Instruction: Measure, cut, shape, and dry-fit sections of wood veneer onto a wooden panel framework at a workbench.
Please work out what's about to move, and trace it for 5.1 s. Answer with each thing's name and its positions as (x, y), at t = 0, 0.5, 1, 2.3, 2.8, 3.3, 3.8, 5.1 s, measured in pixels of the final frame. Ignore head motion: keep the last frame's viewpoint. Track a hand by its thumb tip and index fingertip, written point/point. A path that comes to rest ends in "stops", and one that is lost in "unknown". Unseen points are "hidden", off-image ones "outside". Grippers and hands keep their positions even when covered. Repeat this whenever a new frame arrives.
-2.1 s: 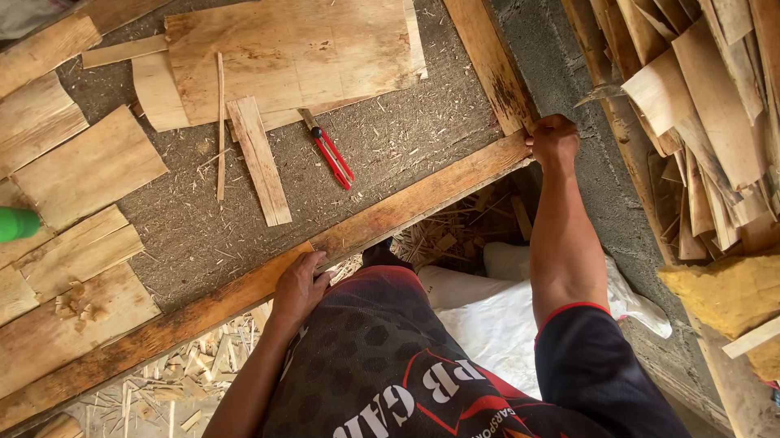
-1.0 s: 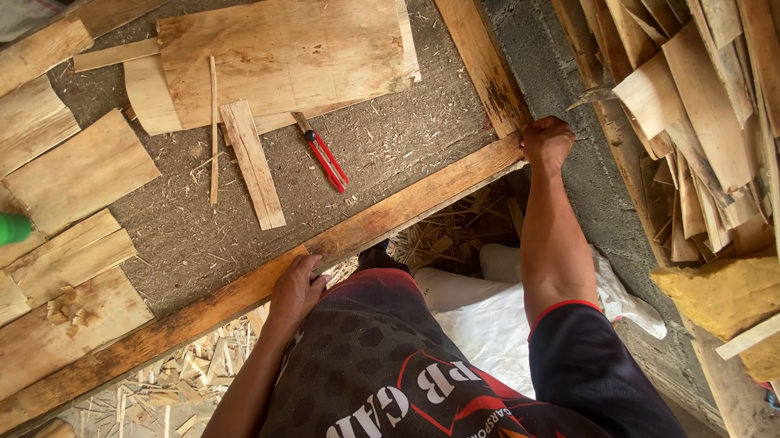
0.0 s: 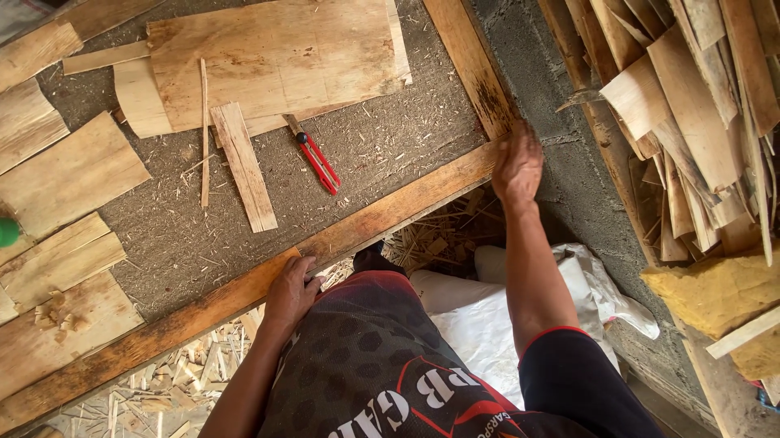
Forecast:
left hand: (323, 280)/(313, 259) (321, 281)/(312, 259) (323, 280)/(314, 259) (324, 280)/(315, 260) (322, 279)/(313, 260) (324, 277)/(313, 259) (313, 277)/(302, 258) (148, 315)/(152, 314)
right hand: (507, 137)/(520, 117) (481, 151)/(509, 126) (481, 153)/(504, 125) (486, 147)/(524, 132) (484, 150)/(508, 118) (483, 145)/(514, 118) (485, 140)/(519, 120) (304, 185)/(294, 175)

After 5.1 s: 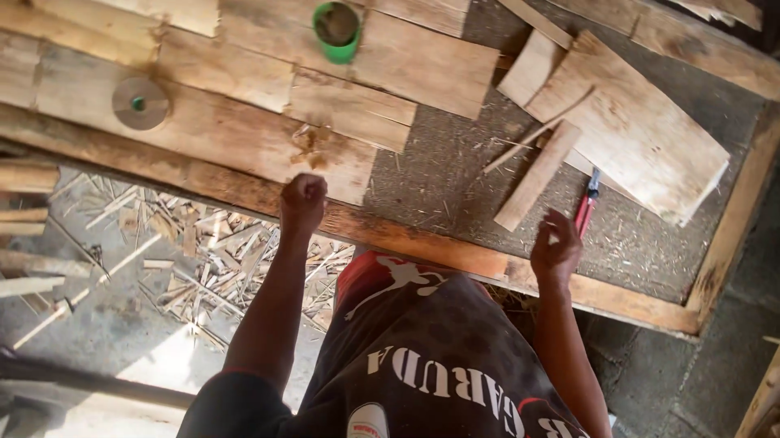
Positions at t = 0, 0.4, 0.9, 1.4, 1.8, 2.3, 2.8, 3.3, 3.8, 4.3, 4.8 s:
small piece of brown paper tape: hidden hidden hidden (301, 166) (309, 163) (327, 118) (329, 63) (340, 49) (354, 59) (341, 46) (329, 42)
left hand: (321, 184)/(322, 185) (271, 126)/(275, 125) (298, 170)/(294, 163) (293, 167)/(291, 170) (288, 158)/(296, 162) (323, 116)/(326, 111) (319, 61)/(315, 61) (337, 43)/(304, 39) (335, 42)/(307, 43) (332, 40)/(313, 21) (321, 43)/(303, 27)
right hand: (546, 222)/(548, 210) (436, 194)/(431, 181) (417, 197)/(414, 180) (370, 186)/(368, 173) (320, 152)/(319, 156) (319, 118)/(332, 116) (335, 64)/(338, 67) (348, 52)/(359, 37) (366, 58)/(376, 47) (336, 43)/(347, 17) (346, 35)/(351, 13)

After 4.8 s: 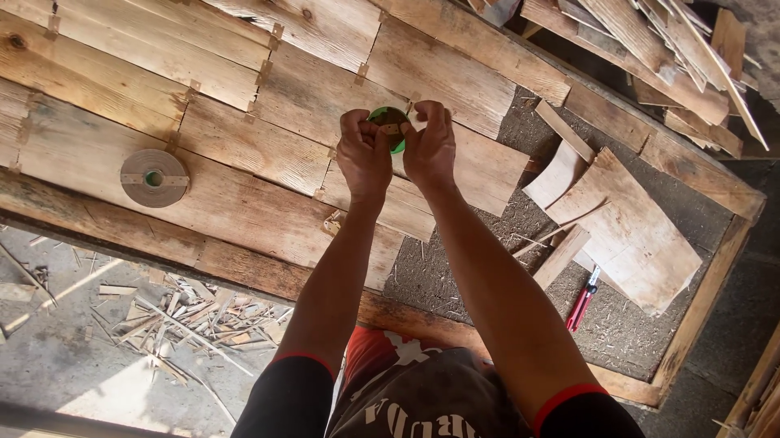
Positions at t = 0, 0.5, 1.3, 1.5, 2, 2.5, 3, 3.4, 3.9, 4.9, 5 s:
small piece of brown paper tape: (390, 129) (389, 132) (496, 227) (534, 255) (652, 278) (715, 225) (733, 199) (731, 199) (727, 198) hidden hidden
left hand: (381, 129)/(367, 112) (383, 132)/(370, 114) (496, 228)/(503, 199) (537, 257)/(546, 233) (576, 288)/(575, 259) (576, 282)/(567, 248) (569, 279)/(559, 243) (566, 279)/(556, 243) stops
right hand: (407, 124)/(419, 108) (398, 123)/(403, 128) (497, 230)/(496, 229) (530, 258)/(528, 256) (654, 277)/(653, 277) (720, 222)/(716, 223) (734, 203)/(732, 202) (731, 209)/(729, 203) (729, 204)/(725, 204) (711, 207)/(738, 200) (714, 212)/(743, 202)

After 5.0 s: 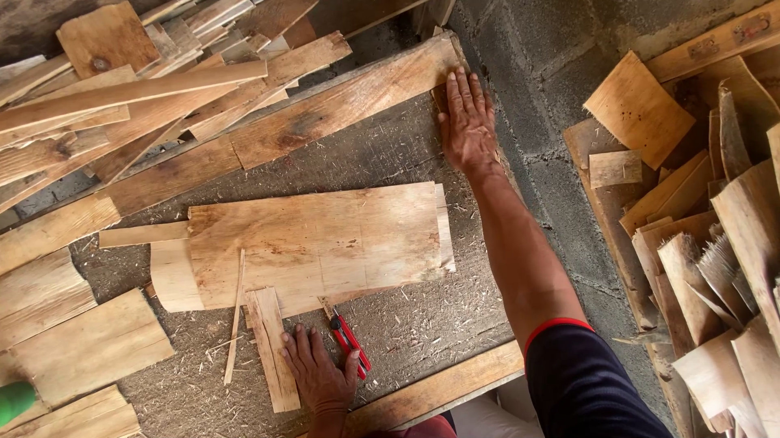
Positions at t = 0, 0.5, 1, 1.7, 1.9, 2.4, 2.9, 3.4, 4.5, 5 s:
thin wood sliver: (235, 316) (235, 316) (235, 316) (235, 316) (235, 316) (235, 316) (235, 316) (235, 316) (266, 315) hidden
left hand: (356, 348)/(311, 329) (354, 349)/(310, 330) (354, 349)/(309, 329) (353, 346)/(308, 328) (353, 347)/(308, 329) (356, 349)/(308, 328) (357, 356)/(304, 330) outside outside outside
right hand: (445, 111)/(455, 71) (440, 111)/(449, 72) (443, 114)/(443, 71) (432, 109)/(446, 68) (430, 113)/(447, 72) (448, 145)/(461, 113) (489, 283)/(509, 255) (412, 397)/(423, 360) (272, 345)/(258, 342) outside

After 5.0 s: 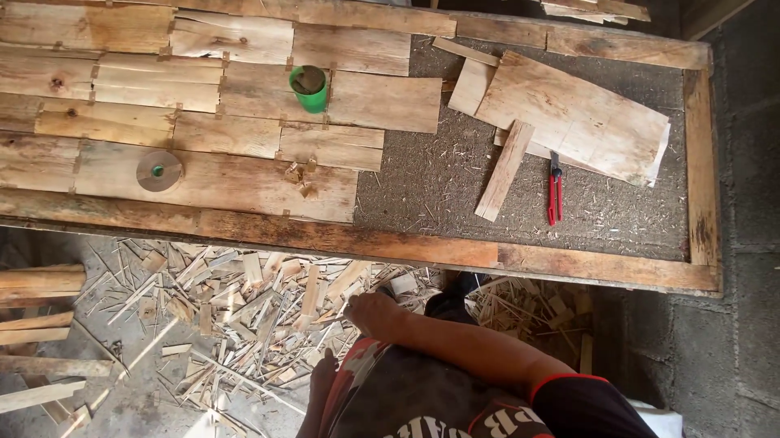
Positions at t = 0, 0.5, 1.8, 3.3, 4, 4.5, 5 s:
large stained veneer sheet: (572, 117) (572, 117) (557, 105) (550, 108) (542, 139) (487, 159) (594, 127)
pale curled veneer sheet: (470, 86) (470, 86) (470, 86) (470, 86) (470, 86) (470, 86) (521, 88)
cracked rectangular veneer strip: (505, 170) (505, 170) (487, 163) (287, 109) (224, 111) (215, 92) (215, 92)
left hand: (338, 354)/(333, 353) (328, 319)/(346, 345) (458, 215)/(453, 196) (253, 161)/(256, 162) (192, 147)/(193, 160) (332, 140)/(346, 159) (432, 102)/(424, 102)
right hand: (360, 321)/(361, 315) (478, 218)/(476, 206) (594, 171)/(643, 142) (625, 213)/(615, 206) (615, 236)/(606, 222) (584, 220)/(578, 216) (638, 241)/(630, 232)

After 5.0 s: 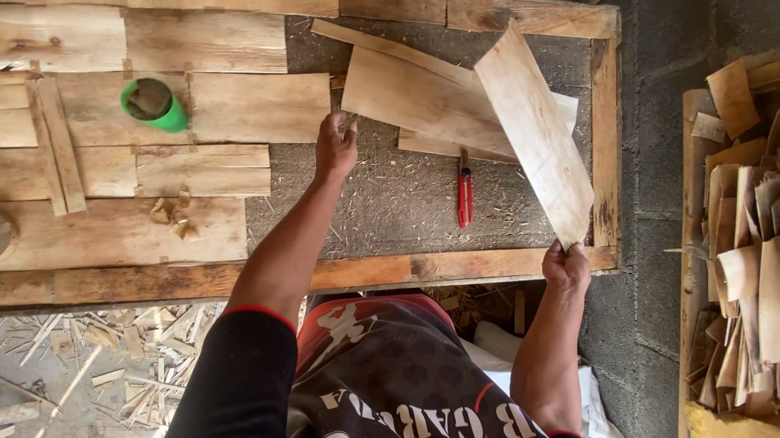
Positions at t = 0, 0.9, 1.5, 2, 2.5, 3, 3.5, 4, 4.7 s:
large stained veneer sheet: (536, 131) (482, 154) (467, 200) (469, 206) (467, 203) (469, 196) stops
pale curled veneer sheet: (453, 106) (523, 108) (508, 141) (520, 148) (520, 139) (521, 125) (523, 117) (556, 116) (573, 125)
long narrow veneer strip: (392, 50) (392, 50) (392, 50) (386, 82) (403, 30) (430, 37) stops
small reddish veneer scrap: (336, 82) (336, 82) (336, 82) (336, 82) (336, 82) (349, 68) (368, 63) (453, 45) (445, 41)
left hand: (353, 120)/(344, 116) (391, 156)/(387, 137) (382, 221)/(361, 203) (382, 233)/(372, 213) (392, 236)/(368, 216) (395, 231)/(365, 211) (394, 230)/(360, 211) (393, 231)/(365, 210) (385, 227)/(358, 207)
right hand: (581, 245)/(573, 235) (581, 220)/(576, 215) (568, 211)/(578, 207) (425, 133)/(435, 107) (451, 91)/(449, 83) (369, 85)/(368, 69) (395, 71)/(389, 63) (472, 65)/(452, 71) (502, 62)/(501, 47)

